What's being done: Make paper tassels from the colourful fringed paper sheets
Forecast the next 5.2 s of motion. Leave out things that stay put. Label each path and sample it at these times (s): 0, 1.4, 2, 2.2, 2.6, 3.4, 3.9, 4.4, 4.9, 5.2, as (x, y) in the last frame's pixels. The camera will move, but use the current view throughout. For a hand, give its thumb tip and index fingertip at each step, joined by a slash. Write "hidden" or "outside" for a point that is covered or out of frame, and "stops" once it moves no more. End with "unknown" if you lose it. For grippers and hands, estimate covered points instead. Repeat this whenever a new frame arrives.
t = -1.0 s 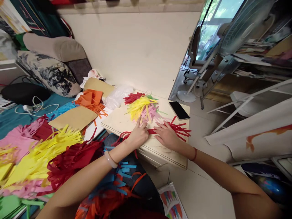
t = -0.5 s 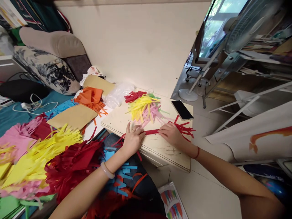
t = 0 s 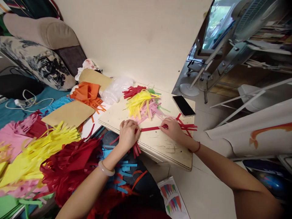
red paper tassel: (150, 129) (151, 129) (149, 130) (149, 128) (150, 129) (141, 138) (124, 138) (100, 147) (103, 150) (106, 146)
left hand: (141, 128)/(139, 131) (144, 131)/(145, 132) (141, 130)/(140, 132) (141, 129)/(145, 129) (142, 130)/(144, 132) (132, 125)/(136, 122) (102, 121)/(107, 116) (79, 126)/(88, 129) (94, 125)/(101, 128) (98, 127)/(105, 129)
right hand: (161, 126)/(162, 128) (159, 128)/(159, 130) (159, 125)/(161, 128) (157, 123)/(156, 124) (161, 128)/(156, 128) (135, 134)/(136, 137) (110, 129)/(110, 131) (102, 87)/(104, 87) (105, 82)/(108, 81) (102, 105)/(101, 99)

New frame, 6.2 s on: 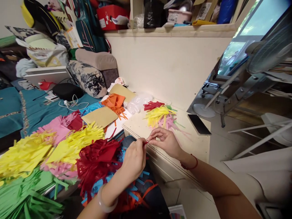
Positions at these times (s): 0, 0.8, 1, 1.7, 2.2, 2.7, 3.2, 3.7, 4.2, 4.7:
red paper tassel: (146, 145) (151, 152) (148, 144) (156, 105) stops
stack of red fringed paper: (97, 159) (97, 159) (97, 159) (103, 156) (73, 152) stops
stack of blue fringed paper: (120, 182) (120, 182) (120, 182) (120, 182) (120, 182) (112, 158) (122, 160) (127, 164) (130, 166) (133, 164)
left hand: (146, 145)/(148, 144) (147, 142)/(148, 137) (145, 140)/(146, 140) (100, 148)/(104, 144) (52, 134)/(51, 133) (128, 160)/(128, 153) (127, 143)/(127, 141) (126, 148)/(125, 149) (129, 151)/(127, 151) (131, 153)/(126, 150)
right hand: (148, 143)/(151, 136) (149, 139)/(150, 135) (151, 136)/(149, 136) (168, 102)/(167, 97) (127, 159)/(124, 160) (132, 138)/(128, 140) (127, 153)/(127, 147) (130, 153)/(130, 148) (132, 154)/(131, 148) (135, 150)/(131, 146)

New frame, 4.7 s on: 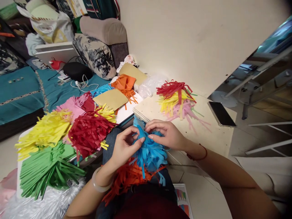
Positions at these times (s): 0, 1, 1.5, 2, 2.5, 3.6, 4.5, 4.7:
stack of blue fringed paper: (149, 151) (149, 167) (137, 164) (148, 151) (151, 164) (152, 161) stops
left hand: (146, 140)/(141, 136) (139, 164)/(130, 164) (116, 151)/(112, 148) (134, 138)/(132, 138) (147, 148)/(141, 145) (151, 146)/(144, 145) stops
right hand: (150, 137)/(146, 133) (148, 127)/(142, 129) (159, 129)/(152, 126) (150, 152)/(158, 150) (147, 165)/(150, 144) (149, 162)/(154, 143) stops

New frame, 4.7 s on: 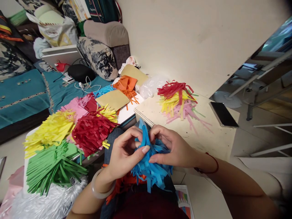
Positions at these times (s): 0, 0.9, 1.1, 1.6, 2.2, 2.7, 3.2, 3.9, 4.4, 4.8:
stack of blue fringed paper: (150, 158) (147, 141) (145, 143) (131, 140) (122, 139) (95, 134) (122, 139) stops
single blue fringed sheet: hidden hidden hidden hidden (127, 106) (173, 88) (175, 108) (160, 109) (182, 130) (192, 135)
left hand: (149, 146)/(143, 145) (149, 144)/(146, 137) (144, 141)/(140, 133) (125, 142)/(133, 133) (109, 129)/(112, 125) (83, 132)/(80, 127) (159, 135)/(147, 106) (148, 110)/(149, 111) (177, 143)/(177, 142) (185, 150)/(184, 150)
right hand: (148, 162)/(153, 144) (154, 138)/(152, 135) (150, 136)/(150, 137) (140, 121)/(129, 119) (133, 102)/(124, 102) (193, 72)/(186, 73) (188, 98)/(174, 89) (162, 103)/(161, 86) (225, 128)/(213, 121) (199, 154)/(194, 143)

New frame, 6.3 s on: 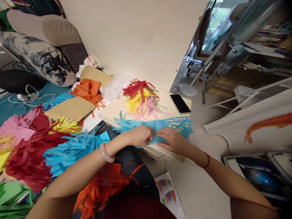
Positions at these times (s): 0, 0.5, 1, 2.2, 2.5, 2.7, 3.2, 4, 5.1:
single blue fringed sheet: (155, 128) (155, 130) (149, 129) (154, 129) (150, 130) (154, 127) (156, 129) (160, 128) (152, 127)
left hand: (148, 140)/(150, 143) (151, 137)/(152, 136) (134, 136)/(132, 130) (143, 134)/(150, 128) (133, 137)/(140, 125) (151, 133)/(153, 132) (151, 135)/(155, 128) (151, 131)/(151, 132) (140, 123)/(136, 127)
right hand: (158, 143)/(155, 138) (160, 134)/(158, 135) (159, 128)/(161, 130) (159, 123)/(160, 127) (155, 123)/(156, 124) (155, 123)/(157, 123) (156, 122)/(159, 121) (194, 117)/(190, 115) (157, 121)/(159, 122)

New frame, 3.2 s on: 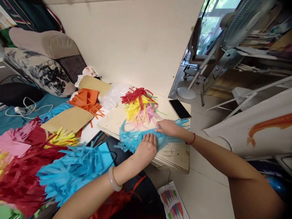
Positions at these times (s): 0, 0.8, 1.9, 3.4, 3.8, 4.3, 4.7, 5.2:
left hand: (152, 144)/(155, 137) (151, 140)/(151, 141) (139, 132)/(136, 135) (141, 133)/(139, 135) (139, 130)/(137, 132) (143, 132)/(145, 134) (147, 130)/(148, 129) (143, 132)/(143, 134)
right hand: (156, 130)/(160, 128) (195, 124)/(191, 121) (157, 128)/(159, 129) (158, 128)/(160, 129) (158, 126)/(160, 127) (164, 129)/(157, 129) (150, 131)/(149, 130) (158, 129)/(159, 131)

